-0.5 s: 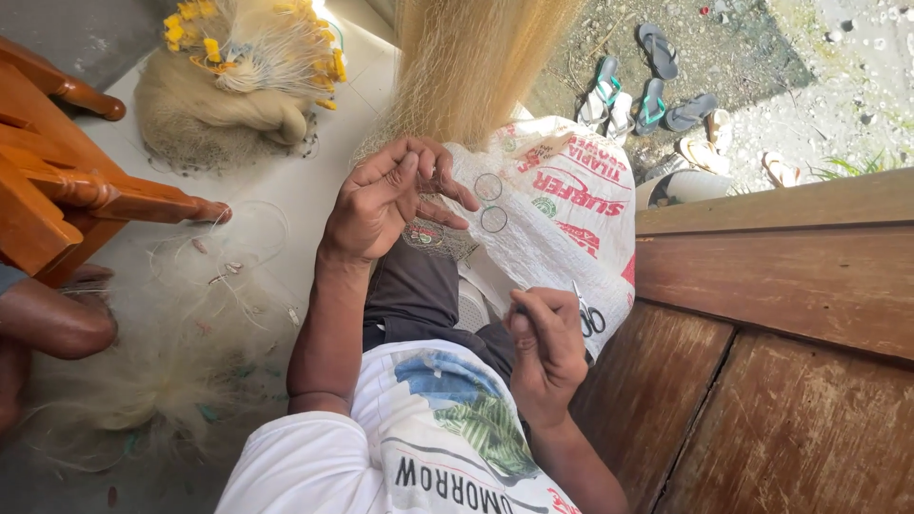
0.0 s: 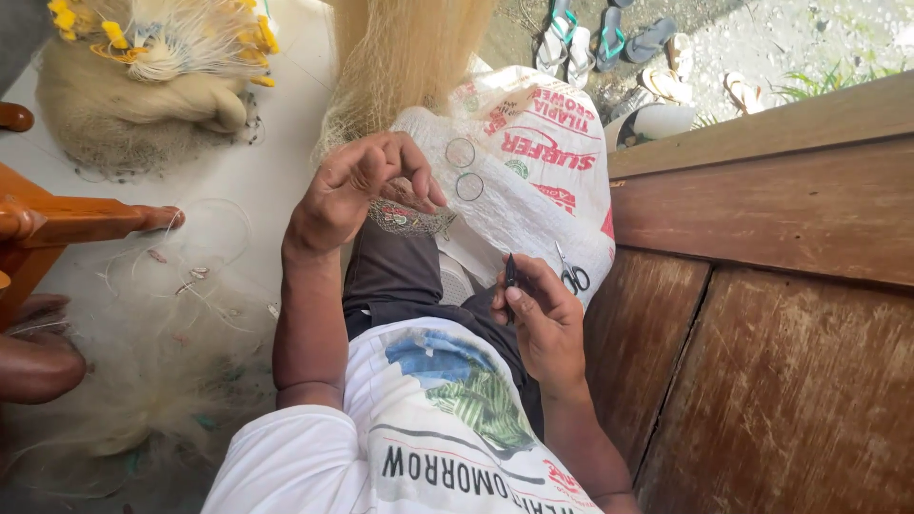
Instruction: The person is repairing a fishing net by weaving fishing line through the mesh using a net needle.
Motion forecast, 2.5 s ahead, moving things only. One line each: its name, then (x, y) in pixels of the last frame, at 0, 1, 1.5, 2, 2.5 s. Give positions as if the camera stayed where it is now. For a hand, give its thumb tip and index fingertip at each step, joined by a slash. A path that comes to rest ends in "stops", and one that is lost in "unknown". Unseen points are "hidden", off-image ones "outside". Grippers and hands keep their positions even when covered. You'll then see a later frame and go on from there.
black net needle: (510, 283) (523, 292) (559, 212) (473, 149) (447, 158)
left hand: (374, 147)/(373, 190) (407, 147)/(415, 166) (397, 147)/(408, 181) (393, 163)/(422, 177) (410, 169)/(436, 174)
right hand: (511, 289)/(506, 259) (534, 266)/(518, 276) (541, 212)/(541, 200) (484, 152)/(469, 149) (455, 166)/(451, 147)

